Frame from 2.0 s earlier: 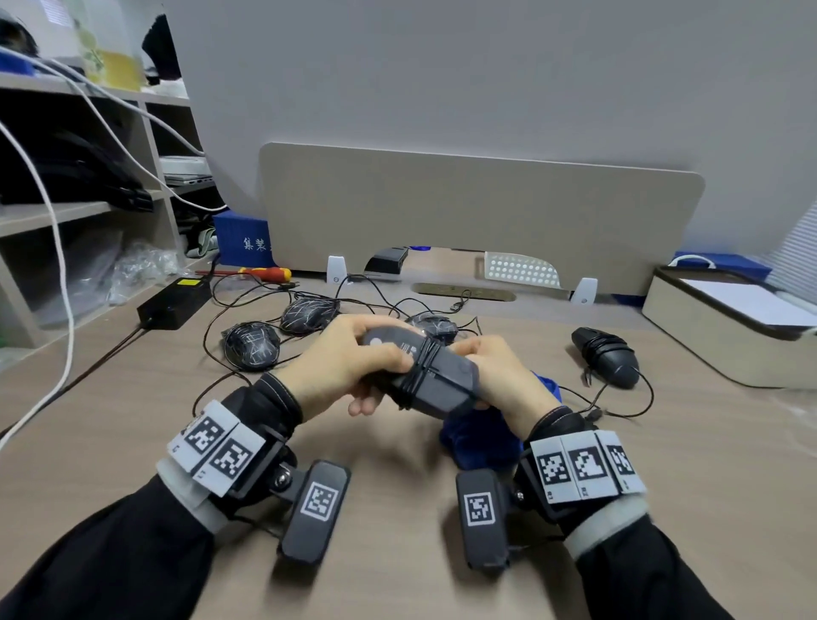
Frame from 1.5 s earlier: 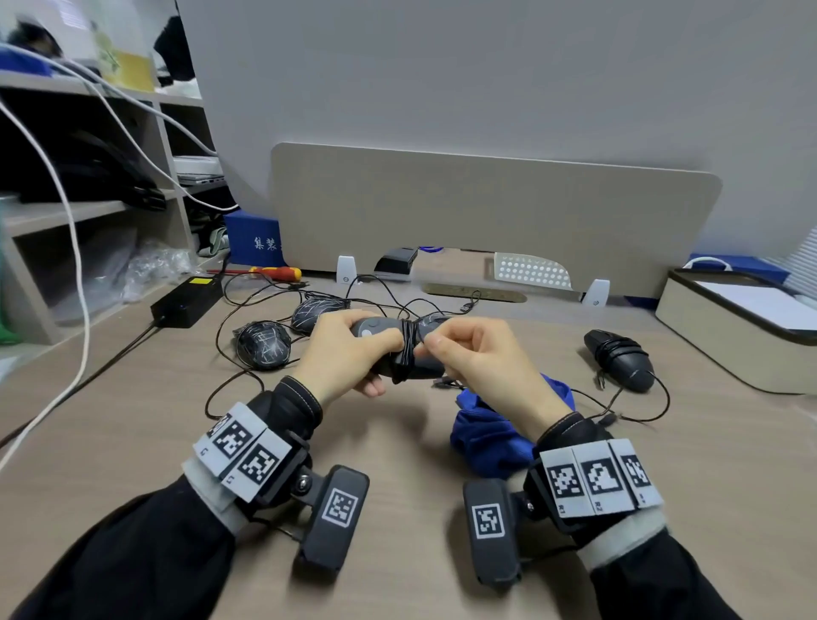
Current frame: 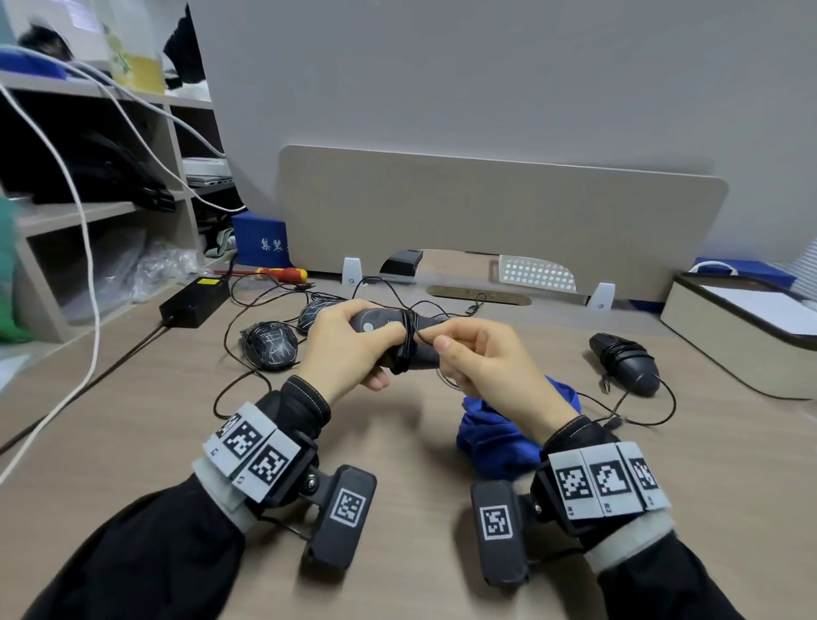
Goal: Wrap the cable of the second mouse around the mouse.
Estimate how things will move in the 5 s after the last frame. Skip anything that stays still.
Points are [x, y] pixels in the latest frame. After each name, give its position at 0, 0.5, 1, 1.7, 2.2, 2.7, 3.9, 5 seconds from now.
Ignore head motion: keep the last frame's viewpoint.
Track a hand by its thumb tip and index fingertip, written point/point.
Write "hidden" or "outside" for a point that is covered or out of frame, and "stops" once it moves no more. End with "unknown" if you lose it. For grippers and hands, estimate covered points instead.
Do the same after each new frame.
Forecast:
black wired mouse: [398, 339] [415, 328] [413, 331] [400, 327] [421, 332] [428, 341] [413, 337] [421, 347]
left hand: [397, 330]/[396, 325] [403, 330]/[403, 335] [400, 327]/[401, 311] [398, 323]/[399, 299] [428, 354]/[436, 313] [429, 359]/[443, 325] [412, 340]/[421, 322] [428, 350]/[440, 337]
right hand: [441, 341]/[420, 343] [434, 359]/[444, 389] [430, 358]/[440, 389] [488, 304]/[475, 293] [458, 324]/[448, 343] [453, 335]/[458, 345] [469, 318]/[444, 329] [458, 337]/[461, 341]

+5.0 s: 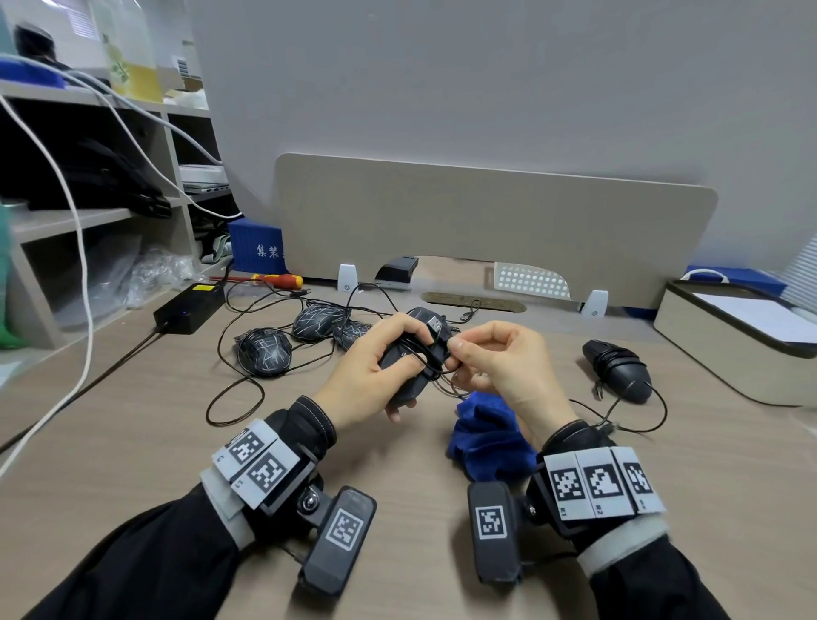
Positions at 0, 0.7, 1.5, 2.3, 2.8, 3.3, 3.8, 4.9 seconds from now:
black wired mouse: [414, 354] [425, 367] [400, 359] [393, 357] [419, 381] [509, 350] [559, 344] [570, 356]
black wired mouse: [618, 371] [618, 371] [618, 371] [618, 371] [618, 371] [618, 371] [618, 371] [608, 357]
left hand: [420, 358]/[432, 344] [429, 370]/[440, 357] [403, 350]/[409, 335] [383, 344]/[400, 325] [426, 367]/[440, 344] [512, 341]/[514, 343] [584, 334]/[547, 322] [591, 355]/[556, 334]
right hand: [451, 344]/[453, 348] [457, 325]/[454, 317] [442, 332]/[457, 320] [408, 365]/[414, 343] [426, 354]/[424, 359] [559, 325]/[557, 333] [583, 432]/[589, 440] [620, 364]/[610, 346]

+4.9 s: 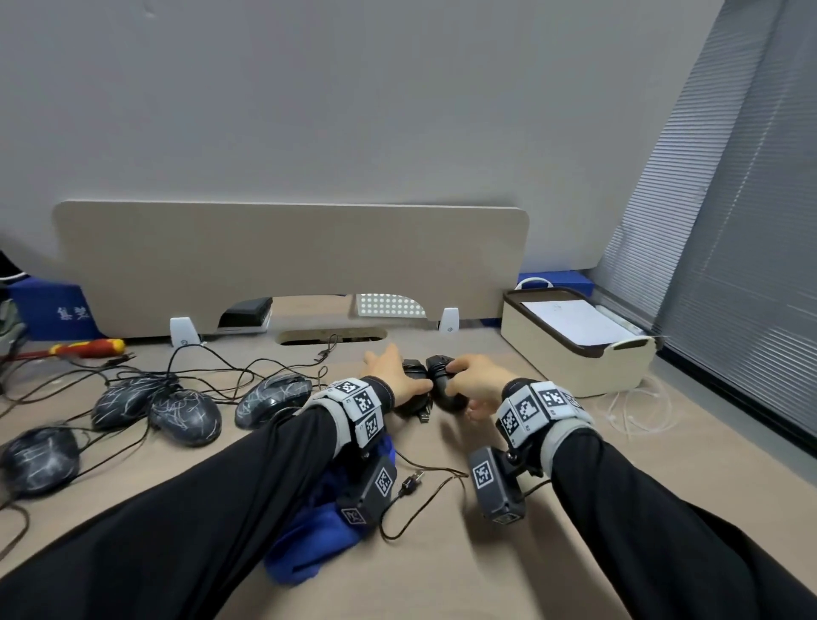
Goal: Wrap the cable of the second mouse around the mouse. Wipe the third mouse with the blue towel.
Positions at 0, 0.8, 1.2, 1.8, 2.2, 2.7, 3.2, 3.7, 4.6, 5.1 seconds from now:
blue towel: [322, 518] [303, 534] [330, 447] [338, 462] [310, 444] [264, 453] [282, 492] [291, 492] [298, 472] [286, 485]
black mouse with white line pattern: [272, 399] [272, 399] [272, 399] [285, 383] [230, 443] [188, 455] [187, 464] [196, 463] [191, 461] [188, 464]
left hand: [429, 384]/[400, 367] [266, 485]/[267, 479] [252, 406]/[241, 397] [295, 404]/[268, 385] [270, 422]/[267, 429] [169, 402]/[233, 420] [172, 418]/[235, 427] [180, 424]/[237, 440] [177, 424]/[233, 446] [174, 421]/[232, 445]
right hand: [450, 392]/[446, 372] [309, 524]/[330, 501] [315, 398]/[326, 402] [320, 426]/[337, 423] [289, 391]/[295, 382] [241, 427]/[219, 410] [232, 447]/[211, 442] [244, 440]/[224, 439] [276, 388]/[269, 411] [238, 433]/[232, 416]

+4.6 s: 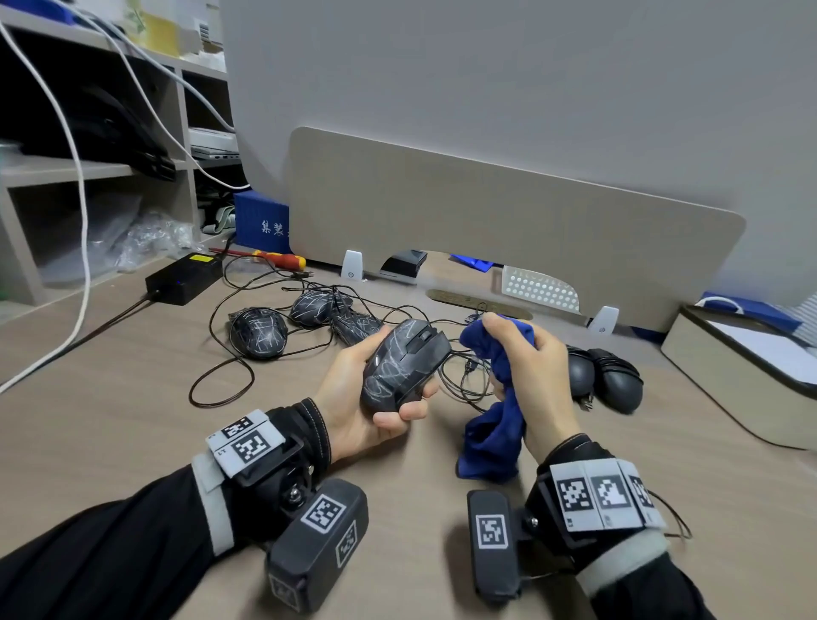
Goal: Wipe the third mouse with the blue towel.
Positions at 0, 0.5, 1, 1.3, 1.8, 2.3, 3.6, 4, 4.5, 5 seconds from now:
blue towel: [495, 407] [488, 414] [480, 416] [482, 416] [485, 419] [465, 431] [464, 428] [461, 424] [450, 439] [451, 443]
black mouse with white line pattern: [405, 364] [402, 366] [397, 365] [397, 365] [398, 366] [393, 369] [398, 375] [396, 371] stops
left hand: [397, 328]/[443, 362] [397, 325]/[441, 362] [402, 328]/[441, 359] [394, 328]/[439, 356] [394, 329]/[436, 358] [384, 335]/[417, 366] [387, 343]/[421, 374] [389, 324]/[420, 366] [381, 332]/[401, 374] [389, 339]/[414, 377]
right hand: [490, 321]/[482, 341] [452, 351]/[452, 334] [444, 351]/[444, 347] [446, 351]/[445, 349] [432, 362]/[433, 363] [413, 367]/[412, 365] [415, 361]/[415, 358] [415, 368]/[412, 364] [392, 384]/[391, 379] [392, 399]/[388, 392]

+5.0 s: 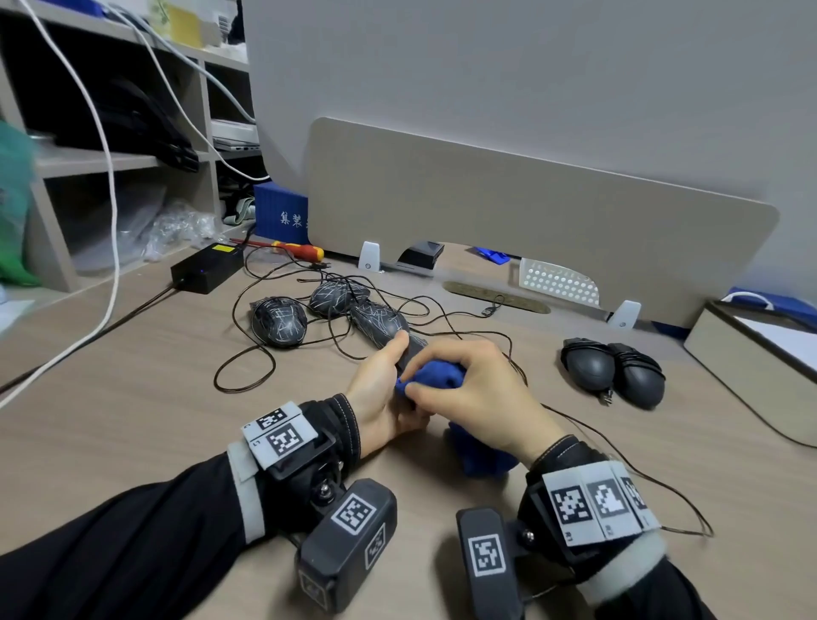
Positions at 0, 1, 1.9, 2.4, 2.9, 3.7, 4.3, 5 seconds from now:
blue towel: [470, 432] [501, 400] [503, 411] [488, 422] [501, 412] [501, 411] [515, 386] [484, 426]
black mouse with white line pattern: [411, 357] [434, 385] [432, 385] [422, 388] [432, 387] [430, 386] [438, 374] [412, 374]
left hand: [408, 329]/[433, 367] [443, 347]/[460, 377] [434, 344]/[459, 374] [429, 347]/[456, 363] [435, 348]/[460, 377] [435, 346]/[461, 376] [440, 338]/[461, 374] [421, 339]/[452, 361]
right hand: [412, 387]/[408, 380] [460, 352]/[458, 331] [463, 353]/[452, 339] [438, 370]/[423, 349] [460, 354]/[450, 337] [458, 355]/[448, 341] [482, 330]/[482, 316] [435, 365]/[427, 352]

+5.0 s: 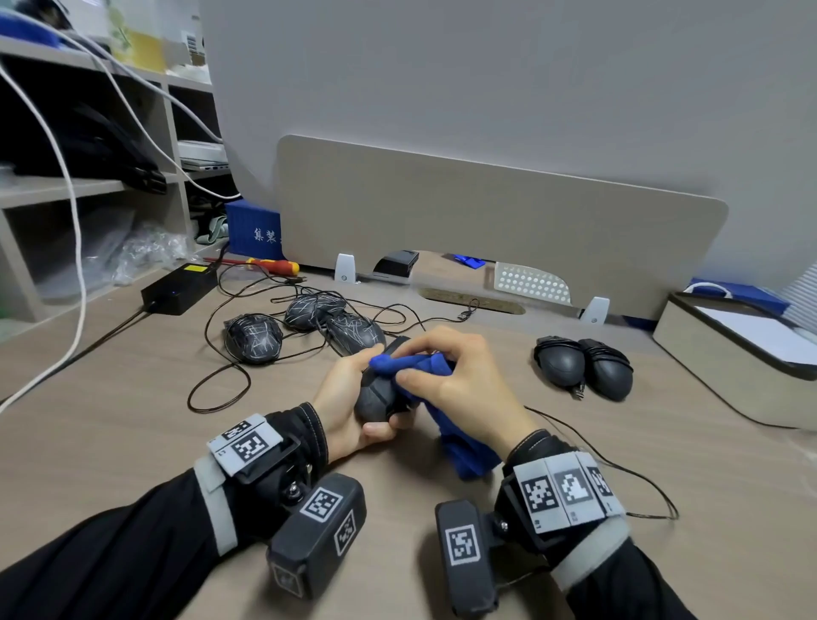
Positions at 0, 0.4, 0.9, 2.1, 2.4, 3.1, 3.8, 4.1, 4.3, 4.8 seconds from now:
blue towel: [454, 428] [451, 427] [460, 413] [460, 398] [478, 400] [479, 418] [468, 375] [453, 400] [454, 390] [452, 401]
black mouse with white line pattern: [386, 382] [378, 375] [383, 368] [403, 370] [409, 374] [407, 380] [406, 373] [394, 382] [398, 380] [392, 372]
left hand: [393, 347]/[424, 367] [383, 343]/[417, 365] [385, 348]/[422, 359] [424, 383]/[422, 352] [431, 397]/[423, 359] [431, 414]/[416, 356] [428, 383]/[414, 367] [411, 353]/[431, 359] [409, 354]/[423, 363] [401, 348]/[423, 354]
right hand: [405, 372]/[396, 359] [401, 376]/[392, 362] [423, 356]/[414, 344] [436, 336]/[434, 323] [450, 337]/[447, 323] [437, 366]/[425, 356] [445, 338]/[462, 298] [422, 365]/[420, 333] [426, 353]/[430, 323] [420, 368]/[420, 339]

